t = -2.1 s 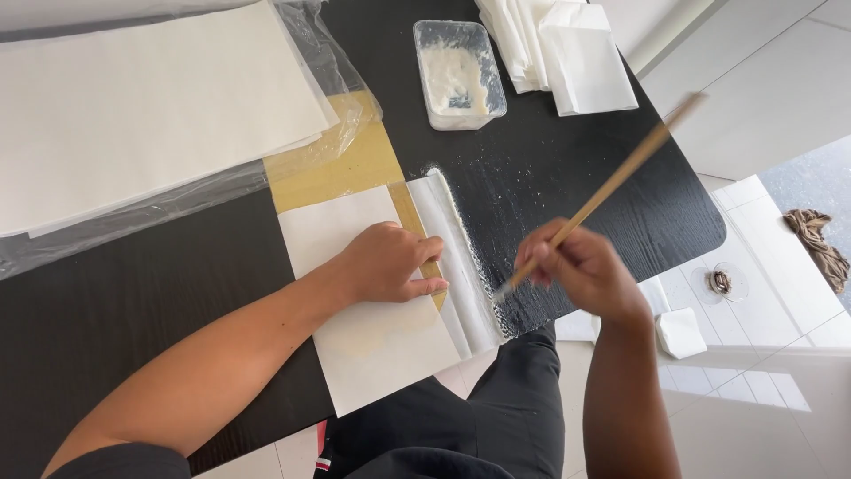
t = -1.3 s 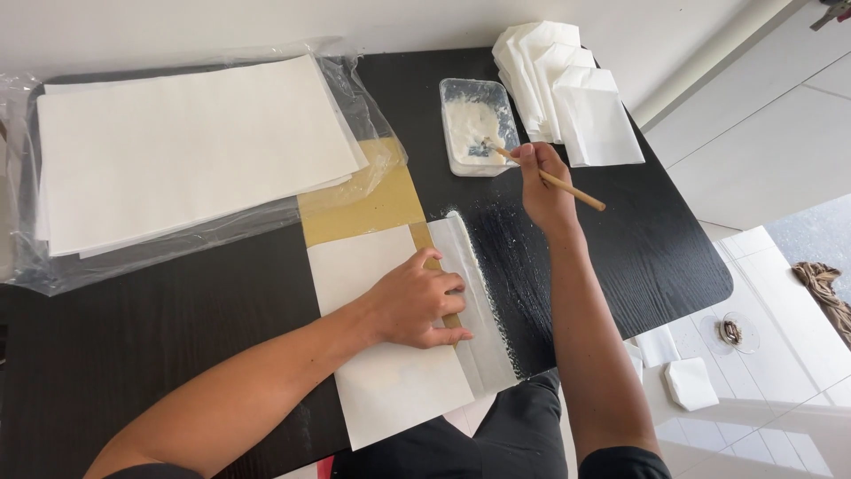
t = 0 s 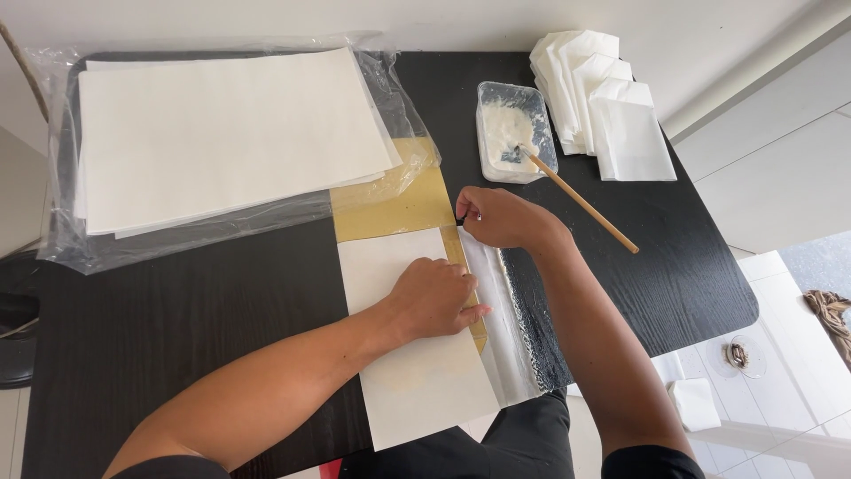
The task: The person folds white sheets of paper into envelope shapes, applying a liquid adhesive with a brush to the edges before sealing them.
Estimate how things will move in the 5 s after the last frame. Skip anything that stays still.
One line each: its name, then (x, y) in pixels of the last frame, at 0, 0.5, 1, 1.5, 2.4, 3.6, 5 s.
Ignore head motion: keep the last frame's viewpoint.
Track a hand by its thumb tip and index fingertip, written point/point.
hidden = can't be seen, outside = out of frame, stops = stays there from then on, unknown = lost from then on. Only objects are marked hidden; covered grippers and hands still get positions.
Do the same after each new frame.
white paper sheet (envelope): (433, 339) (432, 340) (435, 340) (439, 339) (445, 321) (428, 324) (410, 318)
left hand: (481, 309)/(459, 296) (481, 308)/(461, 293) (482, 300)/(458, 294) (482, 286)/(451, 292) (434, 333)/(412, 255) (441, 327)/(443, 253) (430, 320)/(432, 236)
right hand: (475, 226)/(462, 218) (461, 236)/(471, 230) (468, 251)/(485, 247) (483, 270)/(500, 276) (479, 277)/(485, 267) (472, 303)/(463, 270) (473, 346)/(458, 310)

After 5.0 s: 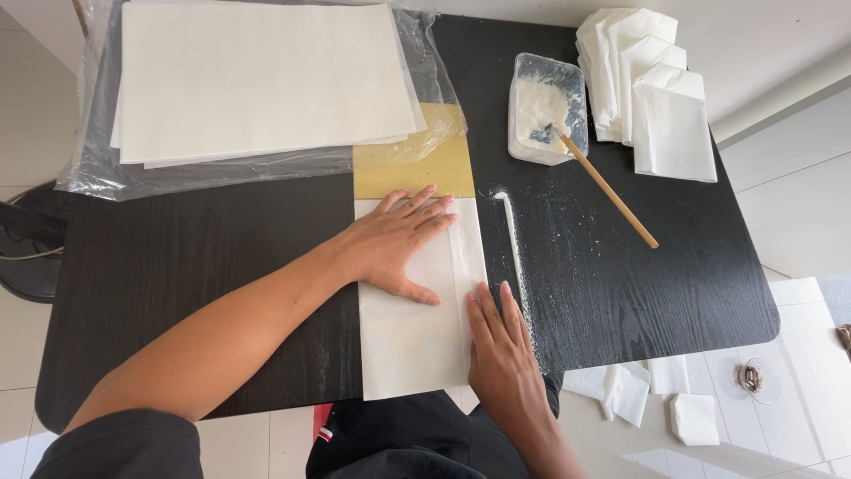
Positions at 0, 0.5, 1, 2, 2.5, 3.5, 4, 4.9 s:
white paper sheet (envelope): (420, 298) (421, 298) (424, 290) (420, 290) (415, 288) (419, 286) (418, 279) (425, 285)
left hand: (440, 303)/(454, 217) (434, 302)/(447, 232) (435, 412)/(455, 343) (416, 386)/(400, 323) (423, 372)/(394, 318) (375, 338)/(404, 301) (389, 293)/(393, 258) (440, 296)/(444, 294)
right hand: (481, 335)/(471, 297) (480, 347)/(469, 300) (474, 261)/(460, 224) (455, 361)/(456, 310) (433, 374)/(442, 315) (470, 335)/(459, 288) (441, 317)/(455, 266) (425, 343)/(441, 282)

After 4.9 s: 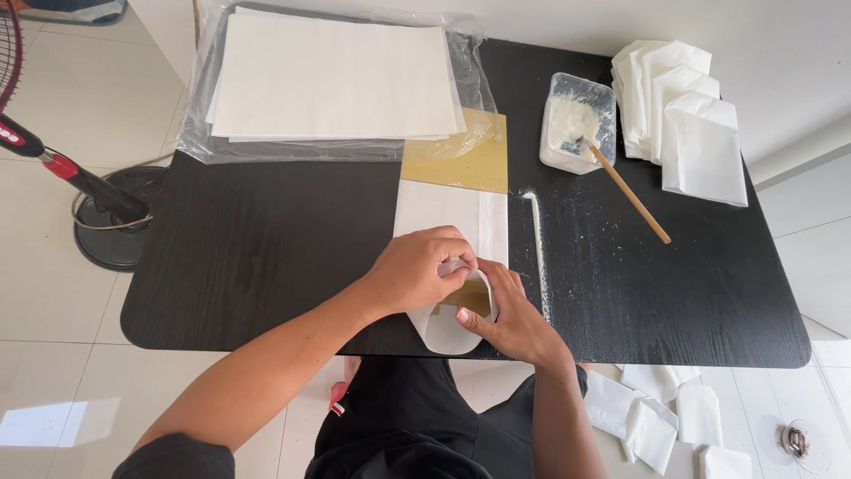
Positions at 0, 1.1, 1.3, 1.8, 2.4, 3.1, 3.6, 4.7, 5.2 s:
left hand: (463, 272)/(467, 272) (420, 277)/(420, 271) (414, 266)/(415, 245) (415, 269)/(434, 245) (434, 271)/(439, 236) (432, 264)/(442, 235) (437, 268)/(444, 245) (452, 336)/(440, 240) (452, 335)/(438, 234)
right hand: (445, 311)/(465, 266) (444, 310)/(474, 254) (480, 277)/(484, 249) (461, 293)/(469, 258) (457, 299)/(464, 259) (441, 257)/(465, 230) (448, 232)/(453, 229) (450, 259)/(449, 239) (460, 249)/(449, 229)

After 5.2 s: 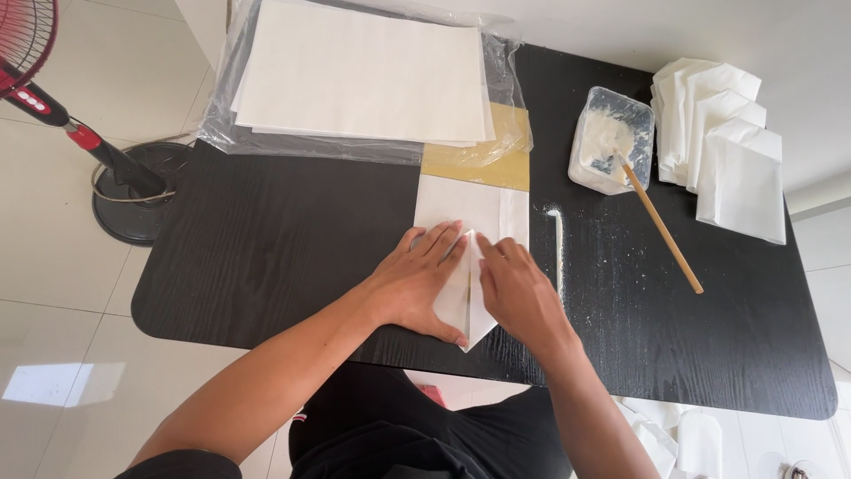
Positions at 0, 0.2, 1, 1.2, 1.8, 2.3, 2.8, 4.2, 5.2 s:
white paper sheet (envelope): (469, 259) (467, 261) (468, 259) (469, 264) (467, 284) (470, 269) (468, 269) (463, 272) (461, 269)
left hand: (472, 351)/(465, 244) (467, 353)/(460, 247) (469, 345)/(467, 258) (474, 347)/(458, 272) (447, 362)/(449, 356) (455, 326)/(456, 319) (462, 315)/(453, 303) (437, 296)/(448, 293) (431, 321)/(456, 305)
right hand: (487, 262)/(477, 239) (495, 286)/(492, 257) (465, 335)/(487, 285) (470, 341)/(485, 294) (483, 370)/(470, 354) (481, 333)/(480, 322) (477, 315)/(487, 313) (489, 304)/(479, 298) (491, 322)/(465, 309)

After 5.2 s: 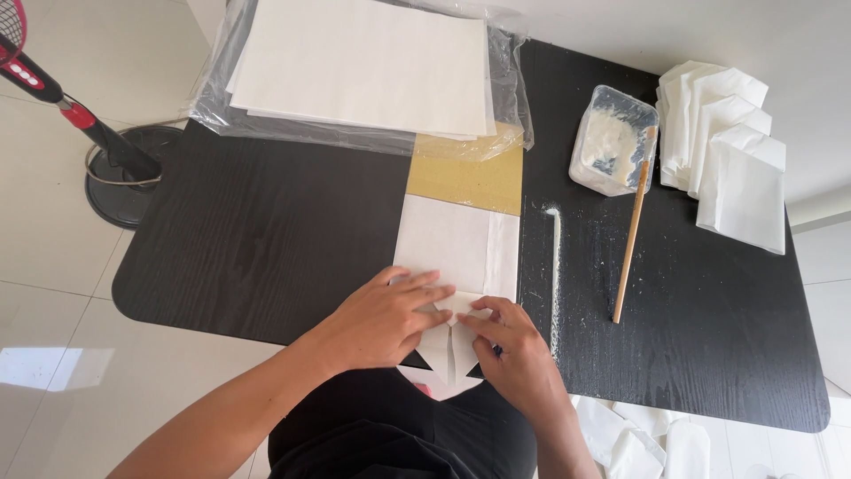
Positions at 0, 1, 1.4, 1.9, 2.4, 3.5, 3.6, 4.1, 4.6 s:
wooden-handled glue brush: (634, 225) (634, 225) (634, 225) (643, 246) (747, 172) (803, 198) (812, 195) (645, 200) (653, 210)
white paper sheet (envelope): (456, 279) (457, 274) (468, 243) (476, 249) (470, 267) (483, 270) stops
yellow template board: (465, 170) (473, 170) (477, 155) (491, 155) (485, 164) stops
left hand: (423, 331)/(450, 316) (448, 331)/(456, 314) (453, 297)/(463, 287) (462, 299)/(472, 287) (457, 279)/(450, 273) (454, 265)/(443, 272) stops
right hand: (484, 335)/(459, 320) (470, 324)/(474, 303) (671, 261)/(688, 219) (627, 244)/(632, 221) (696, 170)/(686, 171) (764, 183)/(737, 186) (778, 180)/(745, 189) (611, 210)/(596, 214) (596, 219)/(585, 220)

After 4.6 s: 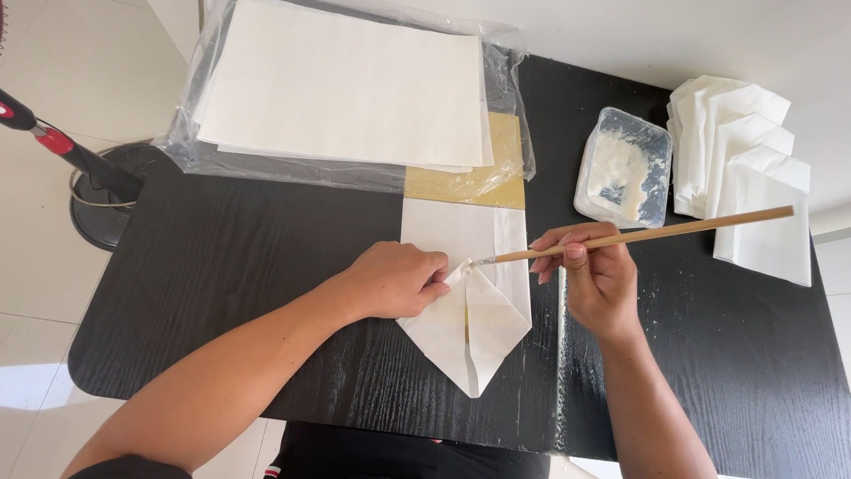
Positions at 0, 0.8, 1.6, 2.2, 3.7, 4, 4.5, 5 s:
wooden-handled glue brush: (630, 237) (613, 228) (619, 235) (616, 234) (619, 237) (631, 232) (612, 239) (627, 228)
left hand: (437, 287)/(426, 291) (437, 287)/(428, 291) (438, 286)/(428, 288) (438, 286)/(426, 288) (439, 282)/(427, 286) (437, 281)/(426, 286) (437, 288)/(418, 291) (441, 288)/(408, 289)
right hand: (575, 242)/(564, 243) (552, 242)/(554, 241) (554, 240)/(555, 239) (551, 242)/(552, 240) (556, 255)/(550, 258) (573, 253)/(563, 258) (552, 250)/(544, 253) (573, 249)/(564, 249)

